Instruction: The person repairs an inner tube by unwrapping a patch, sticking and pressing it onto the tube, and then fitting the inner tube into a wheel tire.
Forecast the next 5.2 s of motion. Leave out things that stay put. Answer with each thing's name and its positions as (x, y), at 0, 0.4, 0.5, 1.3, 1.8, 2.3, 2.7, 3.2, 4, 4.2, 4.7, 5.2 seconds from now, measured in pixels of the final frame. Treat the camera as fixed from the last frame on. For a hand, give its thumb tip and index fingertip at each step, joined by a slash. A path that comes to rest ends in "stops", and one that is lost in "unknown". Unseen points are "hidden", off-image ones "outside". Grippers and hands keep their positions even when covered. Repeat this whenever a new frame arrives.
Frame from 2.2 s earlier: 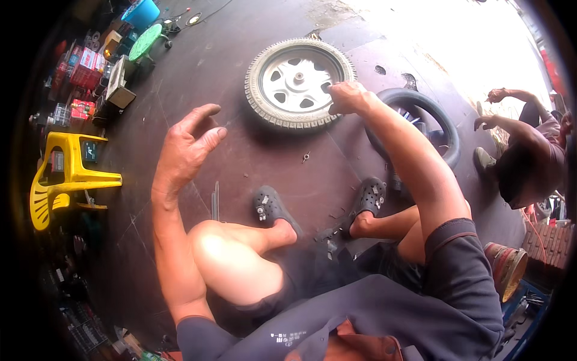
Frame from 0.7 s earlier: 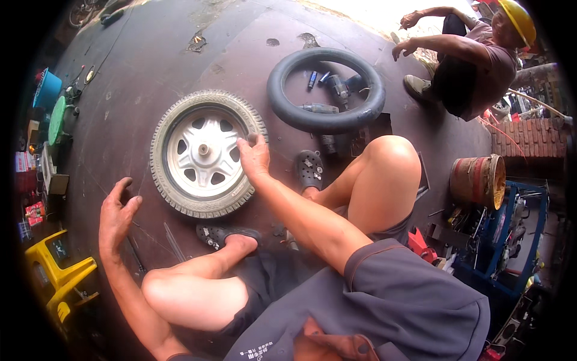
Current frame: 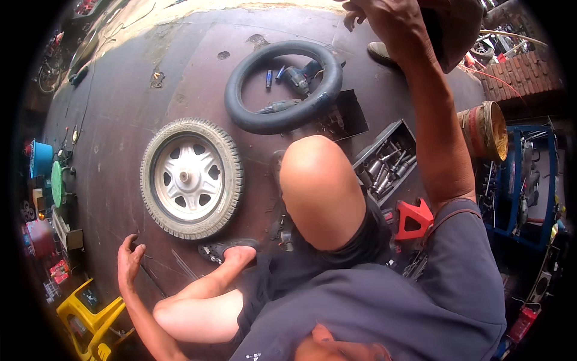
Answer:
silver foil sheet of patches: hidden hidden hidden (383, 83) (181, 286) (182, 300) (199, 303) (195, 306) (194, 294) (195, 293) (210, 305) (415, 221)
left hand: (142, 246)/(135, 233) (166, 241)/(158, 233) (171, 231)/(163, 223) (166, 203)/(159, 186) (158, 328)/(149, 311) (163, 327)/(158, 316) (174, 329)/(172, 322) (168, 322)/(165, 319) (170, 315)/(169, 313) (180, 314)/(176, 308) (179, 320)/(178, 316) (121, 302)/(125, 298)
right hand: outside (349, 99)/(350, 98) (338, 97)/(338, 96) (408, 83)/(398, 83) (177, 335)/(164, 310) (173, 341)/(157, 317) (179, 321)/(176, 311) (173, 336)/(164, 317) (180, 316)/(172, 301) (180, 316)/(166, 300) (188, 316)/(188, 308) (457, 155)/(437, 141)

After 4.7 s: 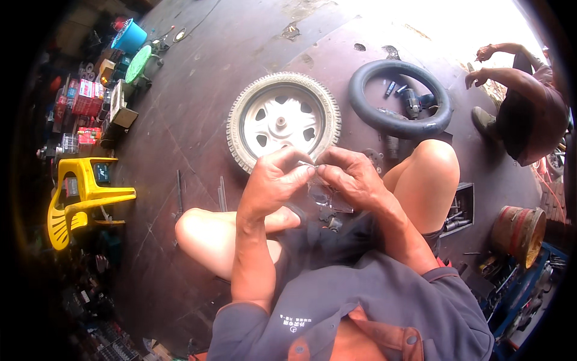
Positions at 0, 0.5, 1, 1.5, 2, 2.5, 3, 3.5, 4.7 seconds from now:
silver foil sheet of patches: (321, 190) (520, 139) (464, 132) hidden hidden hidden hidden hidden hidden
small orange and black tire patch: hidden (257, 97) (333, 109) (313, 157) (311, 159) (328, 163) (340, 158) (332, 158) (318, 172)
left hand: (312, 168)/(313, 163) (246, 109)/(258, 109) (354, 111)/(345, 100) (304, 158)/(305, 151) (308, 164)/(306, 158) (318, 164)/(323, 159) (331, 163)/(337, 162) (327, 164)/(331, 157) (317, 187)/(312, 176)
right hand: (325, 169)/(320, 167) (532, 124)/(527, 115) (504, 126)/(502, 120) (321, 160)/(317, 148) (318, 161)/(314, 155) (333, 163)/(327, 159) (349, 159)/(346, 153) (353, 134)/(350, 143) (332, 165)/(318, 168)

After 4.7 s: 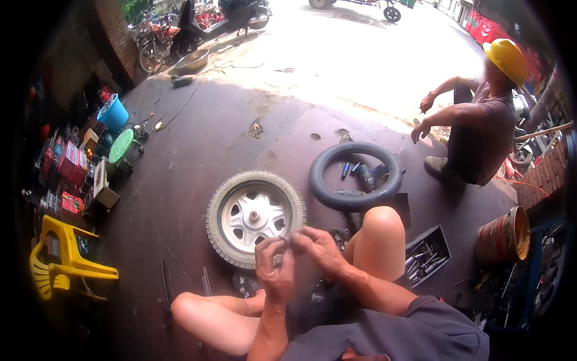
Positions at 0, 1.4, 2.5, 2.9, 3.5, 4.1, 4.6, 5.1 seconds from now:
black rubber inner tube: (355, 176) (355, 176) (355, 176) (355, 176) (355, 176) (362, 166) (360, 159) (334, 139)
small orange and black tire patch: (288, 240) (278, 247) (276, 244) (271, 241) (254, 230) (298, 203) (305, 198) (239, 239)
left hand: (289, 249)/(285, 242) (279, 252)/(275, 243) (269, 245)/(274, 240) (260, 242)/(270, 236) (247, 235)/(252, 228) (291, 206)/(294, 201) (298, 200)/(302, 195) (229, 245)/(233, 237)
right hand: (295, 235)/(288, 239) (283, 243)/(282, 242) (285, 241)/(283, 244) (288, 236)/(283, 238) (302, 247)/(301, 236) (411, 168)/(406, 177) (406, 151)/(394, 147) (356, 92)/(343, 97)

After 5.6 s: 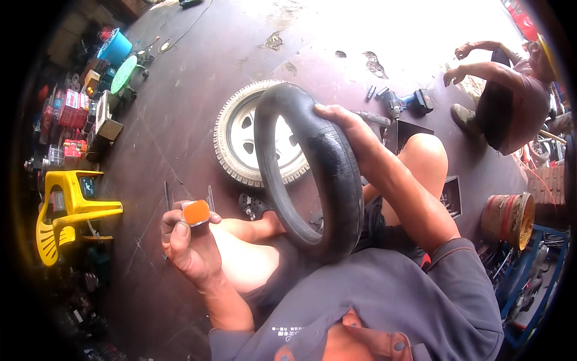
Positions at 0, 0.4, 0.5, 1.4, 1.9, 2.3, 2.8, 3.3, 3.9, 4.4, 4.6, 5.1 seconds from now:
black rubber inner tube: (311, 171) (309, 165) (307, 162) (318, 160) (320, 159) (320, 159) (321, 160) (322, 159) (337, 145) (316, 157) (310, 152) (334, 114)
small orange and black tire patch: (196, 212) (259, 148) (272, 129) (327, 104) (331, 104) (336, 107) (344, 112) (346, 114) (343, 126) (339, 138) (335, 131) (340, 115)
left hand: (181, 224)/(184, 209) (242, 159)/(244, 150) (254, 135)/(258, 128) (315, 104)/(317, 101) (318, 104)/(322, 101) (323, 111)/(327, 105) (330, 118)/(338, 110) (339, 128)/(345, 116) (438, 151)/(404, 103) (353, 173)/(336, 148) (337, 147)/(321, 133) (350, 99)/(339, 98)
right hand: (320, 104)/(305, 117) (315, 98)/(300, 117) (315, 91)/(299, 112) (336, 86)/(317, 104) (339, 84)/(319, 102) (339, 85)/(321, 103) (341, 86)/(322, 102) (342, 83)/(326, 98) (384, 58)/(361, 79) (353, 105)/(330, 124) (345, 117)/(337, 113) (377, 87)/(344, 91)

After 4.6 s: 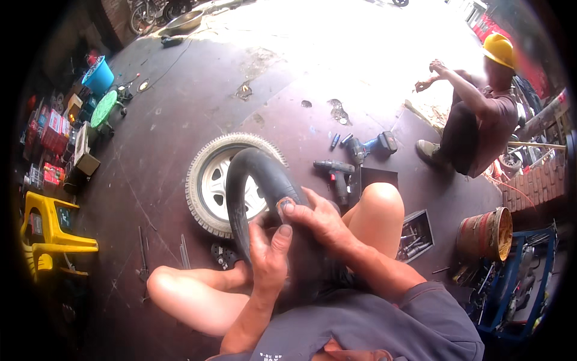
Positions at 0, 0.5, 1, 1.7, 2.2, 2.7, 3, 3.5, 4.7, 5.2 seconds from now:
black rubber inner tube: (273, 212) (301, 181) (439, 149) (349, 164) (333, 150) (328, 162) (320, 172) (356, 164) (357, 167) (385, 166)
small orange and black tire patch: (286, 208) (285, 202) (448, 129) (335, 167) (297, 180) (291, 192) (291, 205) hidden hidden hidden
left hand: (286, 223)/(275, 207) (290, 193)/(285, 186) (442, 220)/(447, 180) (344, 181)/(331, 154) (310, 184)/(299, 171) (299, 197)/(298, 186) (307, 204)/(287, 193) (358, 185)/(341, 192) (346, 193)/(335, 196) (376, 198)/(352, 198)
right hand: (292, 200)/(291, 187) (316, 177)/(291, 175) (453, 125)/(426, 121) (365, 155)/(338, 150) (323, 169)/(299, 170) (312, 185)/(292, 184) (320, 190)/(295, 191) (357, 169)/(338, 179) (360, 177)/(337, 187) (393, 180)/(366, 185)

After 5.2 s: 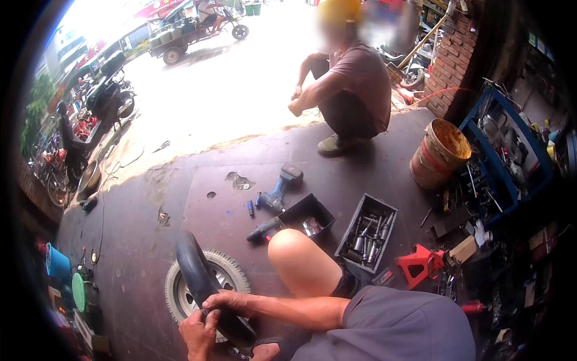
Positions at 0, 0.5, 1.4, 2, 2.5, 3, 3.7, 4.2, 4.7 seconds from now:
black rubber inner tube: (209, 287) (211, 282) (186, 332) (205, 306) (199, 313) (192, 311) (187, 328) (192, 321) (192, 321)
left hand: (217, 309)/(208, 315) (216, 304)/(218, 308) (199, 342)/(200, 343) (211, 315)/(209, 319) (199, 316)/(205, 311) (198, 314)/(200, 310) (215, 300)/(223, 278) (212, 294)/(217, 274) (213, 301)/(214, 283)
right hand: (206, 301)/(203, 308) (211, 302)/(208, 307) (188, 336)/(190, 327) (202, 298)/(202, 298) (197, 305)/(197, 306) (192, 310)/(194, 309) (188, 326)/(188, 320) (192, 317)/(192, 311) (194, 312)/(195, 305)

